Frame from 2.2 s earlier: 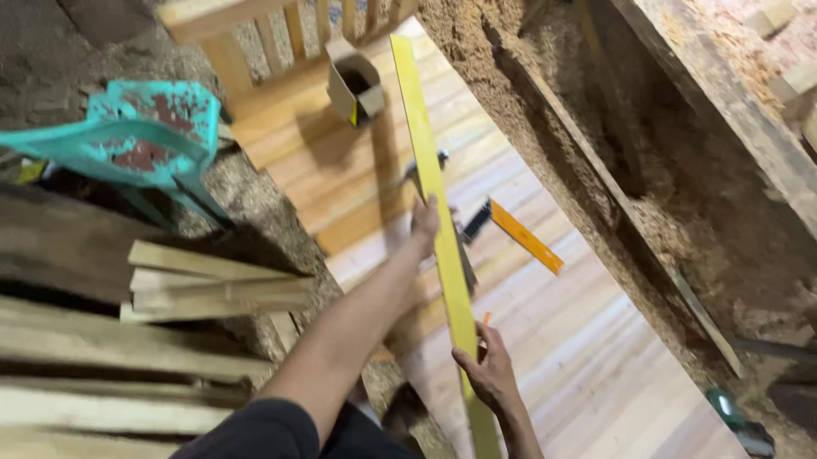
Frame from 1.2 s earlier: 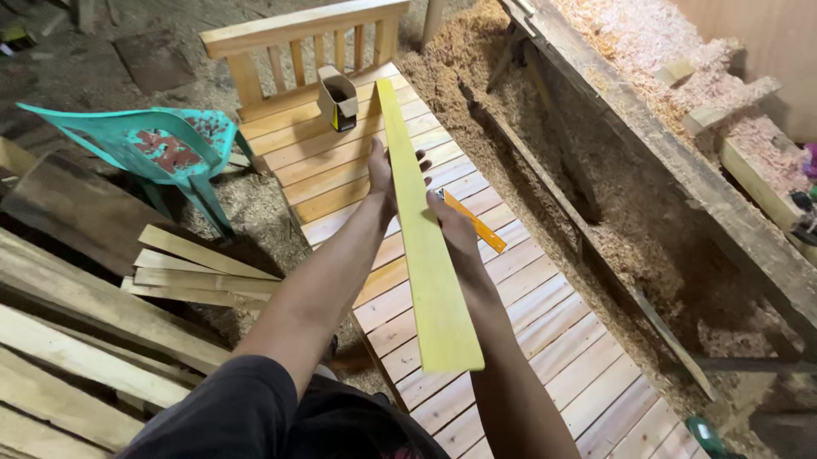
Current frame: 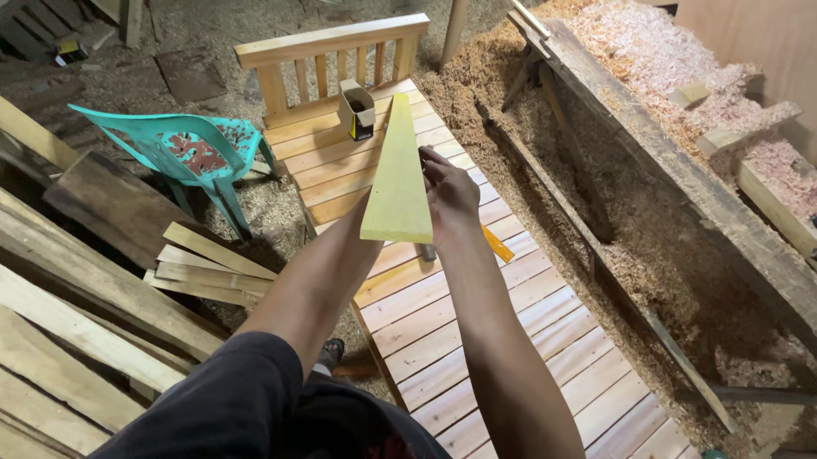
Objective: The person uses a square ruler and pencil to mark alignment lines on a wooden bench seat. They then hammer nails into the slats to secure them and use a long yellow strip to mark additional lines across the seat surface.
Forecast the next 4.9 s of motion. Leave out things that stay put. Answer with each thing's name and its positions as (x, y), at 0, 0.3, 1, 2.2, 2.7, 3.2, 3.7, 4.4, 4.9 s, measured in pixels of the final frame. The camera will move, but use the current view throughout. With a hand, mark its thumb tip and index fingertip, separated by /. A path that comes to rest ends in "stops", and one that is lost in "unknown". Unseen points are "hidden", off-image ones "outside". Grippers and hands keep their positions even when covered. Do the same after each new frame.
long yellow wooden strip: (400, 166) (360, 160) (417, 178) (343, 235) (341, 234) (343, 241) (342, 259) (348, 258) (376, 305)
orange pencil: hidden hidden (465, 151) (383, 270) (381, 271) (380, 269) (387, 303) (391, 311) (419, 363)
left hand: (383, 117)/(421, 111) (370, 115)/(384, 102) (310, 156)/(363, 141) (349, 220)/(314, 190) (349, 220)/(317, 186) (352, 223)/(340, 187) (333, 281)/(361, 265) (336, 270)/(362, 258) (364, 311)/(386, 297)
right hand: (429, 165)/(418, 148) (426, 163)/(415, 149) (434, 180)/(444, 156) (358, 292)/(375, 280) (354, 290)/(373, 276) (352, 287)/(370, 273) (355, 312)/(381, 302) (363, 315)/(390, 305) (391, 366)/(417, 358)

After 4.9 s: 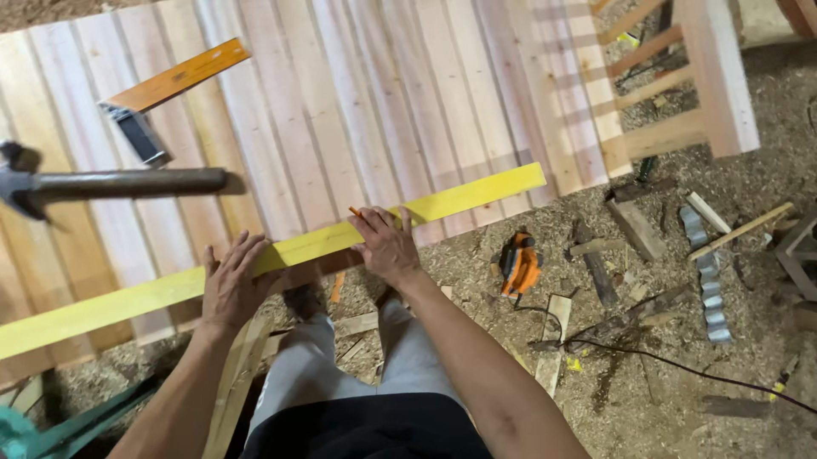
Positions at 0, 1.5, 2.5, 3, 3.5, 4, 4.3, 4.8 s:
long yellow wooden strip: (274, 256) (412, 212) (407, 214) (412, 212) (411, 213) (402, 218) (397, 221) (395, 224)
orange pencil: (357, 214) (507, 170) (507, 176) (511, 174) (511, 172) (517, 168) (528, 168) (533, 168)
left hand: (279, 272)/(265, 240) (402, 233)/(398, 203) (407, 230)/(400, 204) (413, 230)/(406, 202) (408, 231)/(404, 203) (410, 231)/(401, 200) (352, 251)/(338, 225) (359, 252)/(346, 225)
right hand: (355, 248)/(352, 216) (502, 200)/(503, 173) (501, 199)/(503, 173) (507, 197)/(505, 170) (508, 197)/(505, 169) (508, 196)/(510, 168) (517, 197)/(514, 170) (526, 196)/(522, 169)

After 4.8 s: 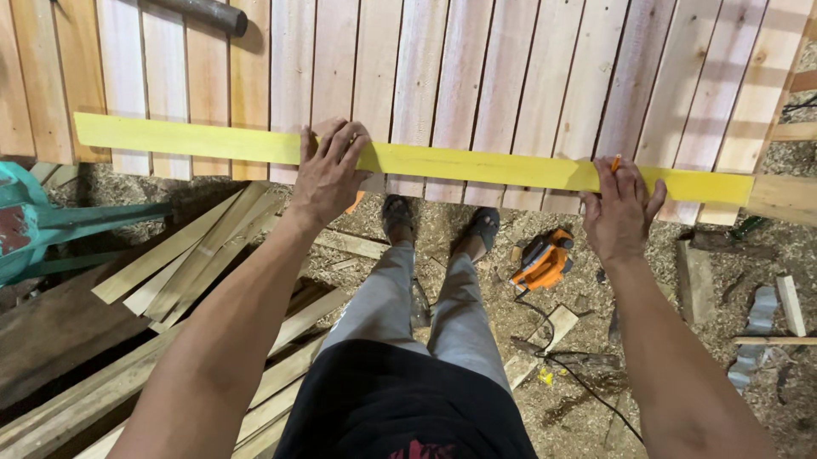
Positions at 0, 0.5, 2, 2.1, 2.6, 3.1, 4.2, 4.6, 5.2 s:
long yellow wooden strip: (421, 161) (421, 160) (390, 152) (382, 151) (371, 149) (371, 148) (378, 154) (400, 159) (411, 160)
orange pencil: (614, 166) (615, 164) (509, 141) (510, 140) (515, 141) (515, 143) (503, 144) (497, 145) (520, 151)
left hand: (368, 174)/(365, 138) (369, 173)/(366, 138) (260, 159)/(245, 114) (229, 152)/(213, 110) (208, 146)/(195, 113) (209, 146)/(193, 111) (289, 156)/(238, 98) (380, 168)/(335, 99) (375, 175)/(379, 142)
right hand: (586, 195)/(600, 161) (584, 191)/(602, 159) (482, 181)/(500, 144) (483, 181)/(503, 145) (489, 179)/(508, 142) (485, 180)/(508, 143) (476, 185)/(492, 146) (470, 184)/(487, 145) (494, 189)/(509, 150)

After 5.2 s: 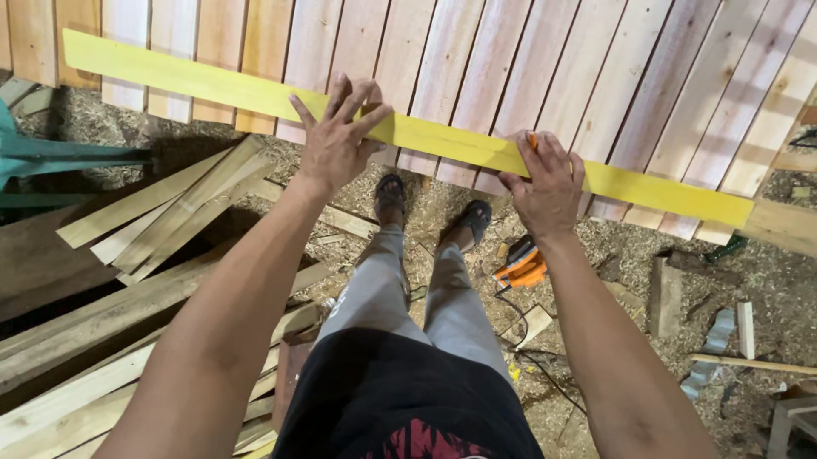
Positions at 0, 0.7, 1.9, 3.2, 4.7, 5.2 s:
long yellow wooden strip: (421, 135) (420, 138) (438, 142) (424, 139) (429, 130) (376, 118)
orange pencil: (534, 142) (529, 144) (560, 153) (561, 150) (471, 116) (477, 114)
left hand: (382, 145)/(391, 112) (379, 144)/(387, 114) (347, 144)/(358, 113) (350, 141)/(357, 110) (346, 123)/(378, 88) (160, 81)/(145, 29)
right hand: (501, 177)/(522, 139) (497, 179)/(518, 144) (527, 181)/(553, 149) (527, 180)/(556, 146) (449, 152)/(468, 124) (458, 151)/(474, 120)

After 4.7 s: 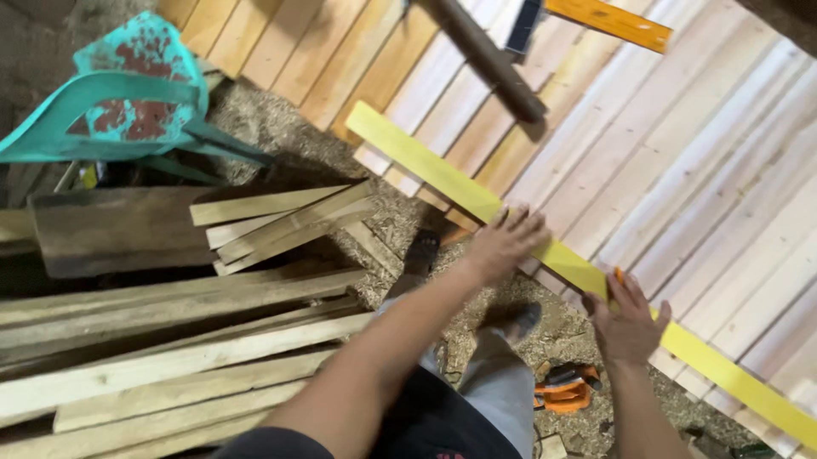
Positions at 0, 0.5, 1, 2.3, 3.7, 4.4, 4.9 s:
long yellow wooden strip: (581, 273) (552, 252) (536, 240) (541, 242) (550, 251) (579, 276) (580, 278)
left hand: (511, 238)/(553, 224) (391, 155)/(405, 118) (368, 137)/(382, 105) (366, 129)/(378, 108) (367, 136)/(380, 106) (535, 239)/(578, 221) (547, 261)/(628, 247)
right hand: (587, 294)/(611, 278) (598, 298)/(621, 279) (602, 300)/(627, 283) (602, 300)/(628, 284) (598, 300)/(619, 280) (571, 293)/(597, 276) (582, 303)/(613, 284)

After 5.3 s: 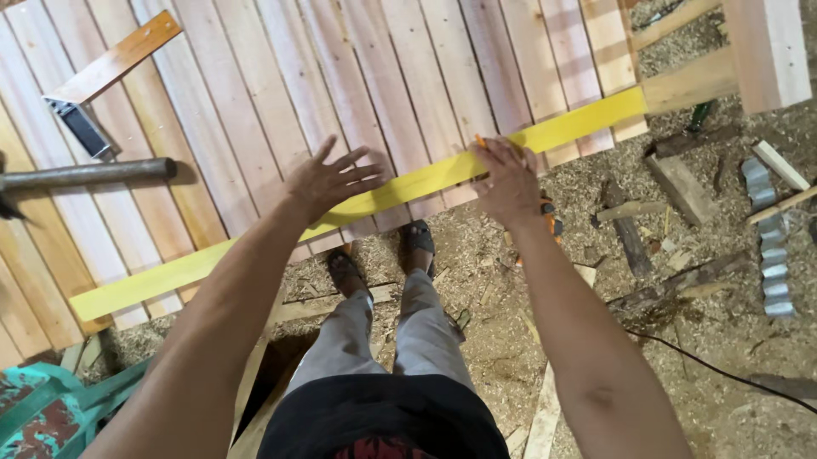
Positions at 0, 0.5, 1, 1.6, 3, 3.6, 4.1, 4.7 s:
long yellow wooden strip: (377, 200) (369, 199) (366, 201) (386, 196) (360, 215) stops
orange pencil: (481, 143) (499, 140) (540, 144) (593, 149) (477, 188) (480, 182) (400, 207) hidden
left hand: (325, 215)/(387, 180) (306, 224)/(386, 189) (340, 222)/(382, 196) (465, 158)/(499, 143) (466, 176)/(529, 152) (376, 202)/(427, 184) (398, 197)/(434, 180) (318, 234)/(366, 209)
right hand: (473, 185)/(476, 147) (494, 166)/(495, 141) (538, 157)/(546, 142) (593, 141)/(594, 142) (480, 179)/(478, 187) (479, 173)/(484, 182) (400, 196)/(403, 207) (325, 231)/(323, 242)

